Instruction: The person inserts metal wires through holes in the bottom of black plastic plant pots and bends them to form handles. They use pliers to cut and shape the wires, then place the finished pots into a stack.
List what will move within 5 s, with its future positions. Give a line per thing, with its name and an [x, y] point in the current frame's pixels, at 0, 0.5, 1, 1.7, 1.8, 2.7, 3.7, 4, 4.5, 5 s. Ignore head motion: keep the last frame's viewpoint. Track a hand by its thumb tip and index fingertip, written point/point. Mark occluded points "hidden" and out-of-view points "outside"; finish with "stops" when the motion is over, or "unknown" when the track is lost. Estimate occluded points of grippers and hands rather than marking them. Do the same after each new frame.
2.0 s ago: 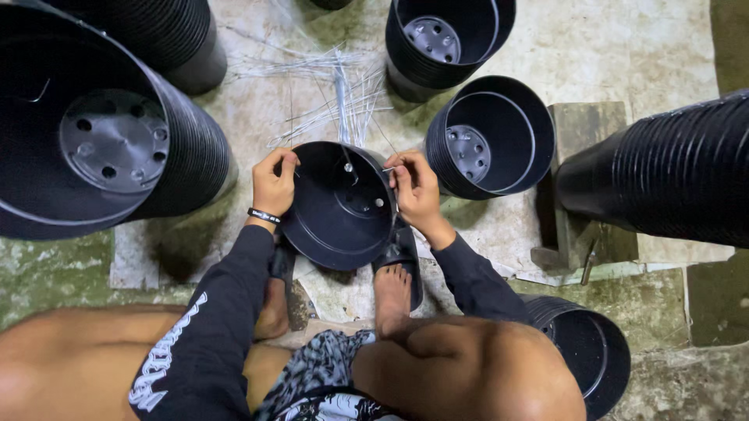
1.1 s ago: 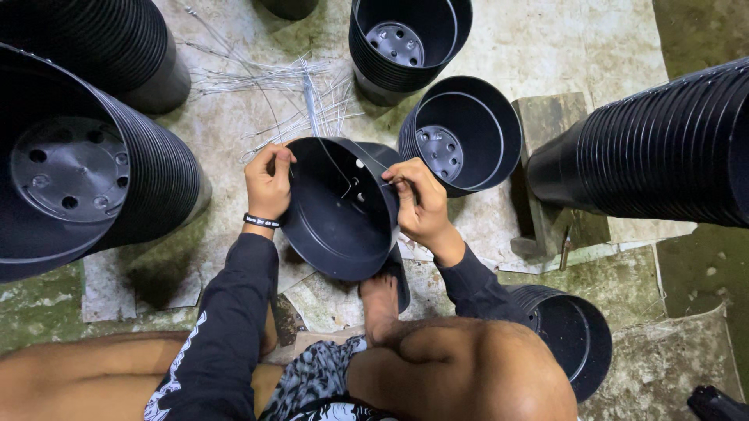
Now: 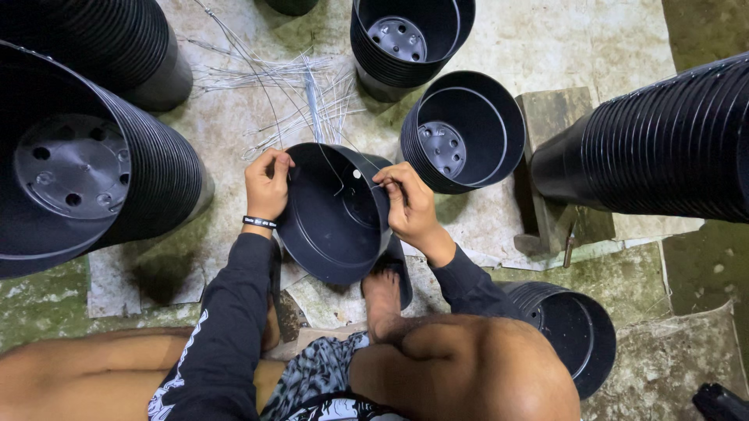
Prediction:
black plastic plant pot: [335, 213] [331, 216] [331, 228] [344, 226] [343, 220] [343, 207] [343, 202] [352, 192] [338, 181] [344, 191]
thin metal wire hanger: [304, 123] [302, 130] [304, 150] [327, 150] [334, 145] [341, 124] [341, 118] [346, 121] [301, 88] [318, 85]
left hand: [286, 153]/[291, 166] [285, 153]/[288, 166] [288, 167]/[293, 176] [303, 176]/[306, 181] [303, 173]/[304, 178] [303, 166]/[303, 163] [302, 164]/[302, 165] [307, 160]/[306, 163] [284, 141]/[284, 148] [316, 171]/[313, 160]
right hand: [389, 179]/[385, 178] [379, 196]/[372, 189] [376, 218]/[362, 205] [391, 197]/[386, 188] [395, 194]/[391, 179] [376, 170]/[382, 165] [374, 157]/[381, 158] [310, 244]/[317, 209] [361, 216]/[358, 201] [380, 200]/[383, 185]

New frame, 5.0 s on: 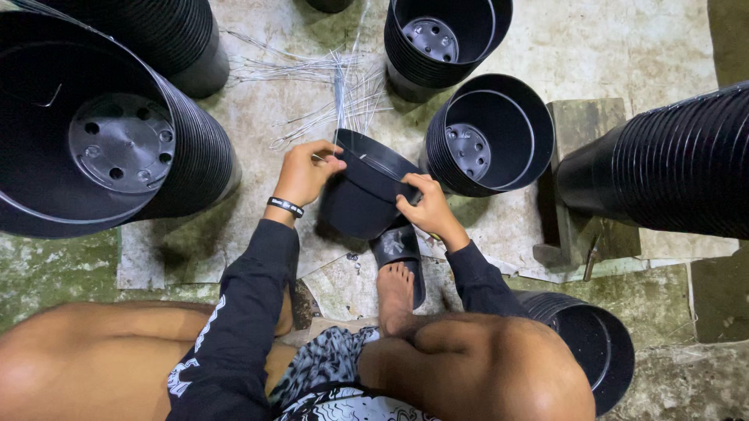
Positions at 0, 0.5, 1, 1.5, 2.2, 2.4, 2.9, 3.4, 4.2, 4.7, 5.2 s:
thin metal wire hanger: [348, 82] [343, 80] [346, 78] [349, 78] [355, 79] [354, 77] [348, 80] [357, 96] [344, 98] stops
left hand: [338, 166]/[336, 155] [340, 163]/[340, 150] [339, 158]/[337, 145] [342, 160]/[339, 148] [340, 161]/[336, 153] [339, 164]/[335, 154] [362, 190]/[352, 176] [376, 200]/[371, 192] [362, 201]/[353, 195] [368, 202]/[363, 197] [377, 201]/[373, 196]
right hand: [399, 199]/[403, 184] [397, 200]/[401, 184] [396, 201]/[398, 184] [394, 201]/[397, 185] [387, 205]/[390, 190] [383, 206]/[385, 192] [400, 204]/[404, 194] [384, 215]/[387, 201] [374, 216]/[378, 206] [378, 216]/[379, 204] [380, 207]/[385, 191]

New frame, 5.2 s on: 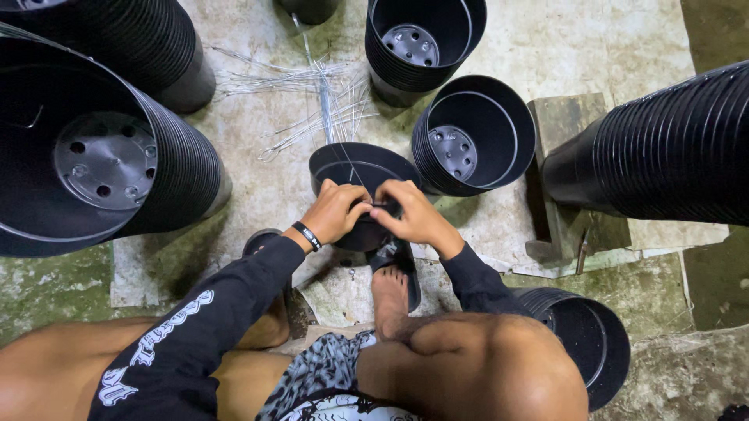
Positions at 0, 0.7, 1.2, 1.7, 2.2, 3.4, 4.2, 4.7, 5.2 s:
thin metal wire hanger: [328, 111] [351, 111] [335, 108] [350, 111] [354, 108] [342, 108] [370, 108] [341, 109] [350, 103]
left hand: [369, 207]/[366, 202] [371, 209]/[368, 204] [372, 211]/[370, 203] [373, 207]/[366, 204] [368, 205]/[367, 204] [372, 189]/[366, 190] [374, 203]/[368, 202] [375, 185]/[369, 187] [382, 182]/[375, 184]
right hand: [373, 212]/[376, 196] [376, 188]/[376, 189] [374, 199]/[375, 196] [372, 189]/[374, 189] [371, 180]/[373, 182] [370, 205]/[375, 195] [374, 209]/[370, 211] [378, 205]/[382, 192] [383, 198]/[387, 189]

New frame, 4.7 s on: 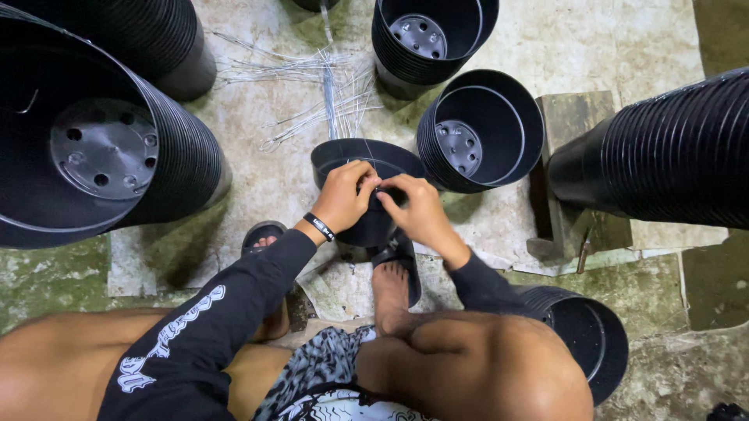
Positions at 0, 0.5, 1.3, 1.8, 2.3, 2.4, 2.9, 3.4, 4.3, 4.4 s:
black plastic plant pot: [369, 189] [367, 191] [369, 200] [375, 186] [364, 202] [351, 196] [367, 177] [370, 182] stops
thin metal wire hanger: [344, 99] [353, 94] [364, 87] [426, 46] [413, 50] [407, 48] [445, 81] [433, 89] [404, 88] [399, 89]
left hand: [376, 178]/[370, 180] [384, 176]/[377, 177] [397, 168]/[389, 170] [321, 129]/[307, 103] [316, 162]/[312, 156] [309, 161]/[302, 152] [372, 182]/[356, 167] [372, 194]/[358, 179] [372, 185]/[366, 184] [372, 188]/[368, 185]
right hand: [380, 198]/[383, 185] [385, 191]/[389, 183] [395, 184]/[399, 183] [436, 174]/[436, 176] [436, 171]/[429, 166] [423, 176]/[418, 158] [397, 173]/[398, 154] [384, 170]/[386, 171] [375, 174]/[380, 175] [374, 172]/[380, 175]

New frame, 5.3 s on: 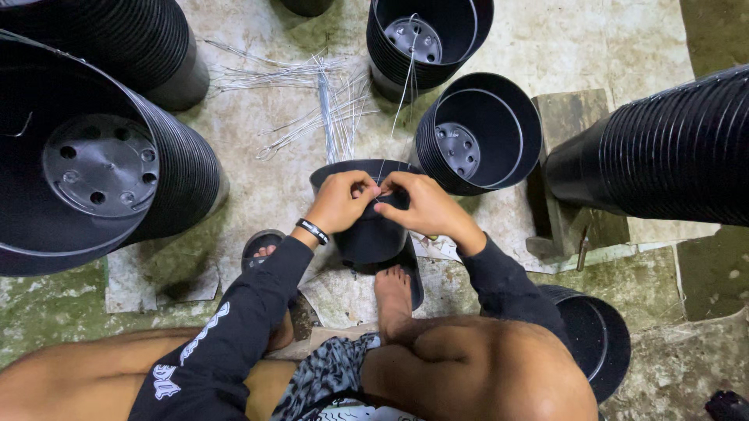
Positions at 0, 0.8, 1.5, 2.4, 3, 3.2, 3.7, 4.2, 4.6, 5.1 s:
black plastic plant pot: [370, 210] [372, 209] [372, 211] [357, 212] [366, 213] [368, 213] [364, 244] [368, 243] [373, 215] [367, 223]
thin metal wire hanger: [403, 99] [396, 100] [396, 99] [395, 110] [396, 106] [401, 109] [404, 111] [396, 118] [379, 94] [358, 126]
left hand: [376, 189]/[372, 189] [381, 189]/[377, 192] [378, 192]/[372, 192] [381, 185]/[373, 187] [387, 193]/[380, 196] [390, 196]/[384, 197] [313, 179]/[322, 173] [313, 202]/[315, 207] [321, 191]/[309, 201] [336, 112]/[325, 94]
right hand: [378, 208]/[385, 191] [388, 203]/[390, 201] [385, 200]/[386, 196] [380, 201]/[383, 197] [387, 208]/[390, 206] [391, 208]/[393, 206] [417, 202]/[421, 204] [431, 190]/[424, 170] [374, 257]/[372, 223] [371, 279]/[356, 262]

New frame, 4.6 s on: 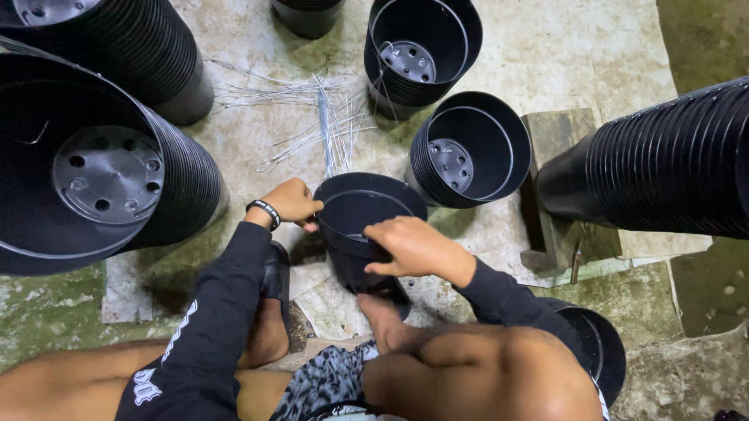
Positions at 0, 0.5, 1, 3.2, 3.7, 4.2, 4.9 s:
black plastic plant pot: [370, 228] [364, 236] [367, 242] [430, 40] [418, 57] [430, 51] [430, 51]
thin metal wire hanger: [377, 111] [357, 141] [362, 156] outside [426, 18] hidden hidden
left hand: [320, 204]/[307, 214] [336, 128]/[325, 111] [351, 92]/[357, 112] unknown
right hand: [371, 269]/[369, 235] [368, 292]/[353, 275] [371, 302]/[361, 292] [391, 122]/[377, 88] [365, 107]/[382, 115] [379, 96]/[390, 65] [356, 267]/[353, 248]

